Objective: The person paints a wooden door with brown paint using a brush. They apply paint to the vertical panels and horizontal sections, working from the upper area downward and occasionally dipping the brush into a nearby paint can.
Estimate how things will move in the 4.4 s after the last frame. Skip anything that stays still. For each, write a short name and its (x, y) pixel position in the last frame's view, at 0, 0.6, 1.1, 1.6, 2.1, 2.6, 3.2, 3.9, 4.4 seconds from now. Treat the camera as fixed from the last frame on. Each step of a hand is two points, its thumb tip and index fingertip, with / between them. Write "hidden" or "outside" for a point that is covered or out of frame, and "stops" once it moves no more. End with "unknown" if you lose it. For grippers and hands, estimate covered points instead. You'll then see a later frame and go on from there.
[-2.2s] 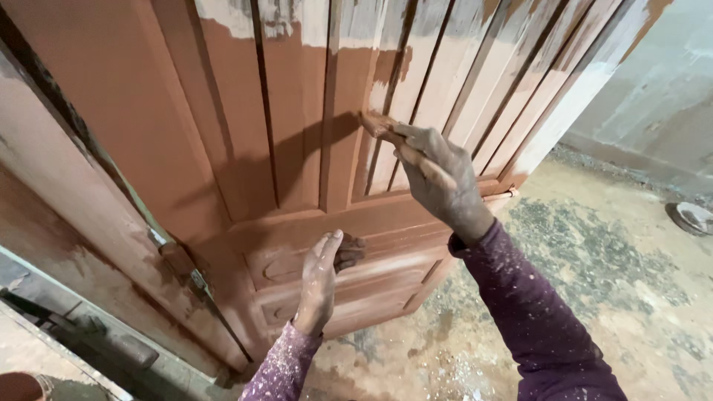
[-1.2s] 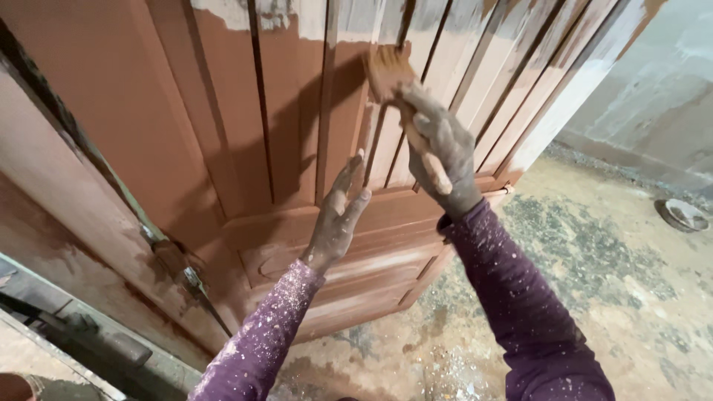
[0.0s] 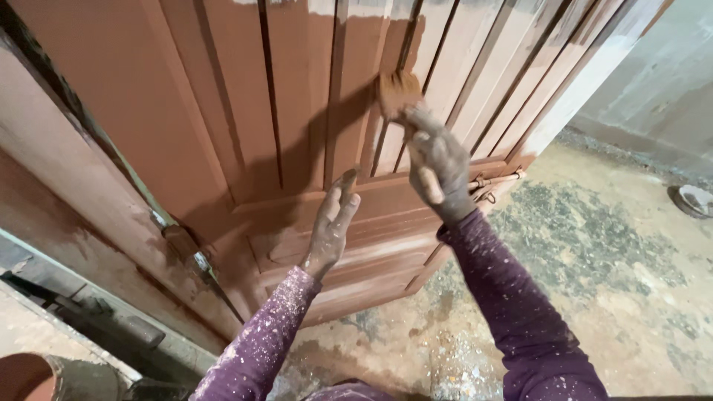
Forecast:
wooden-handled paintbrush: (409, 128) (403, 151) (396, 161) (391, 190) (403, 159) (426, 99) (388, 162) (389, 180) (368, 226)
left hand: (356, 196)/(352, 168) (357, 204)/(351, 175) (359, 211)/(353, 180) (348, 213)/(345, 185) (349, 218)/(339, 195) (359, 218)/(358, 192) (326, 218)/(331, 195) (303, 218)/(318, 201) (314, 222)/(322, 207)
right hand: (412, 136)/(410, 135) (406, 150)/(408, 153) (402, 155)/(392, 146) (399, 191)/(381, 176) (409, 165)/(398, 147) (420, 97)/(435, 94) (386, 149)/(387, 158) (385, 170)/(392, 163) (393, 222)/(384, 205)

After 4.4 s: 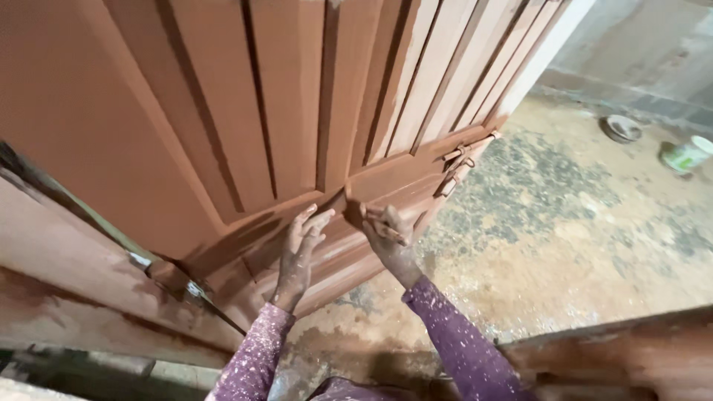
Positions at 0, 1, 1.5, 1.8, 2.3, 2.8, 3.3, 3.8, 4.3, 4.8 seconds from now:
wooden-handled paintbrush: (371, 219) (425, 111) (441, 70) (447, 72) (439, 91) (440, 72) (443, 78) (460, 68) (451, 65) (442, 98)
left hand: (314, 226)/(315, 206) (353, 219)/(339, 200) (365, 192)/(353, 167) (370, 190)/(359, 165) (378, 191)/(367, 166) (393, 197)/(381, 170) (396, 202)/(386, 177) (394, 208)/(384, 182) (381, 215)/(372, 190) (374, 219)/(366, 198)
right hand: (396, 211)/(382, 195) (425, 116)/(435, 123) (435, 81)/(460, 96) (438, 83)/(456, 86) (437, 90)/(440, 76) (443, 73)/(445, 52) (442, 84)/(439, 64) (448, 73)/(455, 56) (448, 85)/(436, 63) (444, 113)/(445, 112)

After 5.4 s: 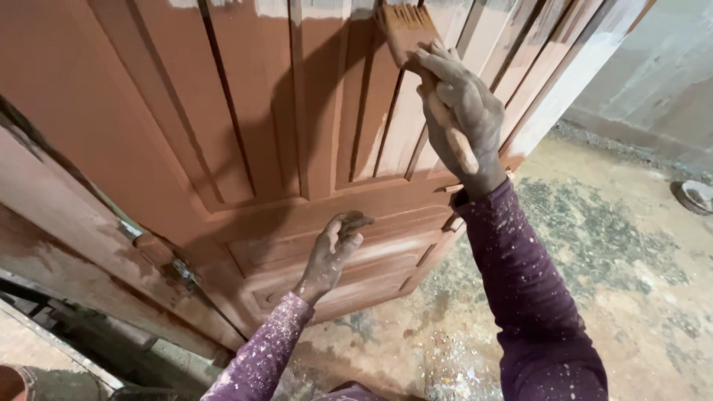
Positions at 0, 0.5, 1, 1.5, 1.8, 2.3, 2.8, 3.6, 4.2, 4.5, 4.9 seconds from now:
wooden-handled paintbrush: (427, 80) (395, 188) (391, 224) (391, 222) (409, 164) (415, 115) (379, 211) (417, 103) (397, 106) (364, 219) (326, 243)
left hand: (360, 237)/(360, 215) (354, 240)/(357, 221) (349, 243)/(353, 225) (347, 250)/(352, 231) (345, 246)/(348, 230) (343, 246)/(348, 230) (335, 245)/(339, 229) (345, 249)/(351, 235) (313, 251)/(322, 236) (287, 257)/(295, 243) (257, 254)/(267, 230)
right hand: (419, 95)/(423, 83) (406, 189)/(388, 176) (398, 208)/(382, 194) (407, 206)/(387, 191) (416, 197)/(405, 184) (405, 126)/(412, 114) (391, 214)/(377, 198) (431, 138)/(426, 122) (391, 127)/(394, 127) (360, 219)/(356, 207) (320, 244)/(331, 237)

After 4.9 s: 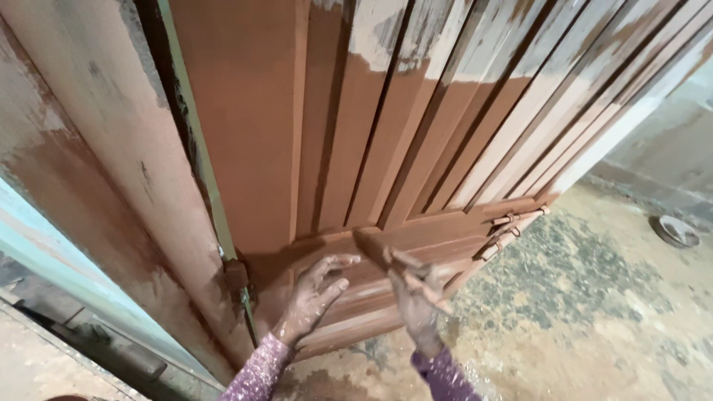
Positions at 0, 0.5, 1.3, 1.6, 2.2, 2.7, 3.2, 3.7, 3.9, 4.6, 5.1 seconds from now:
wooden-handled paintbrush: (401, 272) (417, 106) (408, 111) (340, 111) (366, 115) (383, 108) (396, 107) (357, 110) (351, 113) (503, 97) (518, 89)
left hand: (351, 282)/(355, 258) (283, 103)/(268, 64) (268, 114)/(262, 82) (267, 106)/(251, 73) (317, 172)/(306, 95) (329, 207)/(341, 146) (329, 225)/(352, 166) (312, 250)/(336, 197) (304, 273)/(326, 217) (375, 252)/(391, 190) (399, 253)/(411, 193)
right hand: (395, 273)/(406, 265) (420, 118)/(438, 106) (391, 104)/(404, 97) (336, 114)/(346, 108) (358, 111)/(368, 109) (385, 103)/(397, 100) (397, 108)/(406, 98) (361, 125)/(345, 101) (348, 116)/(348, 114) (490, 97)/(492, 93) (511, 91)/(516, 88)

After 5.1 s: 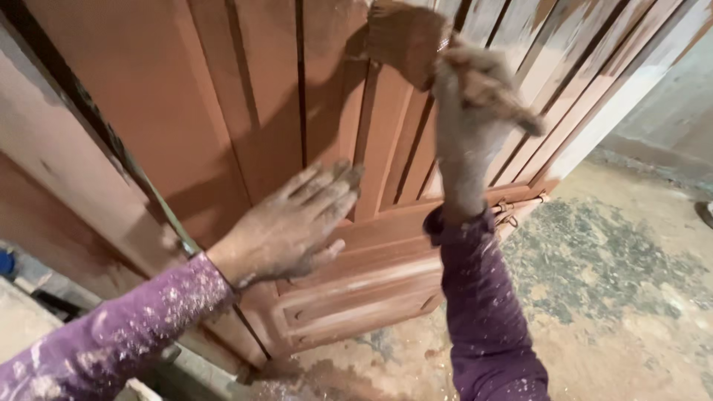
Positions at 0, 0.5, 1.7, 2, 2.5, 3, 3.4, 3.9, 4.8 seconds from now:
wooden-handled paintbrush: (448, 65) (447, 72) (427, 159) (465, 93) (412, 126) (412, 130) (404, 122) (357, 94) (308, 165)
left hand: (344, 246)/(355, 183) (384, 208)/(386, 153) (339, 241)/(349, 187) (326, 256)/(341, 207) (307, 259)/(323, 201) (317, 256)/(338, 201) (326, 257)/(347, 224) (313, 251)/(329, 203) (291, 243)/(298, 201)
right hand: (442, 67)/(444, 64) (462, 84)/(441, 78) (425, 153)/(423, 157) (457, 102)/(447, 113) (409, 129)/(400, 138) (394, 129)/(392, 133) (389, 125)/(386, 132) (355, 110)/(348, 114) (300, 163)/(290, 168)

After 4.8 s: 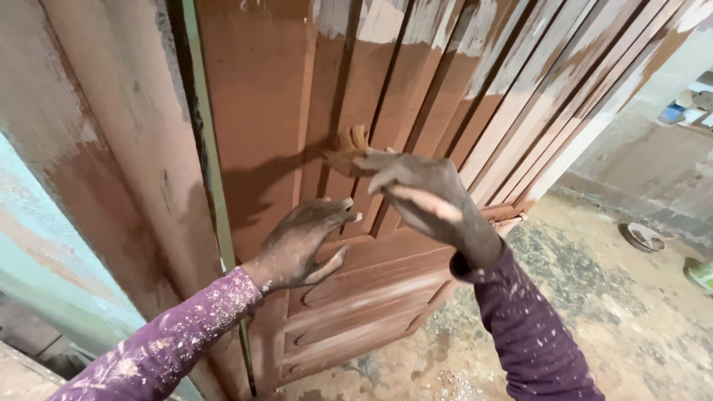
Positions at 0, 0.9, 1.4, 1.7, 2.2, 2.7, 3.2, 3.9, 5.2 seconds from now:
wooden-handled paintbrush: (384, 180) (326, 214) (491, 160) (502, 124) (477, 123) (474, 148) (463, 188) (513, 118) (395, 244)
left hand: (341, 254)/(353, 214) (295, 295)/(317, 260) (349, 273)/(353, 219) (409, 245)/(414, 194) (443, 227)/(447, 182) (441, 238)/(440, 203) (418, 253)/(419, 225) (407, 266)/(413, 235) (341, 252)/(342, 225)
right hand: (375, 178)/(369, 183) (305, 242)/(308, 228) (508, 194)/(484, 185) (484, 135)/(481, 142) (476, 143)/(468, 148) (473, 157)/(464, 157) (469, 197)/(452, 193) (533, 157)/(497, 148) (398, 261)/(385, 251)

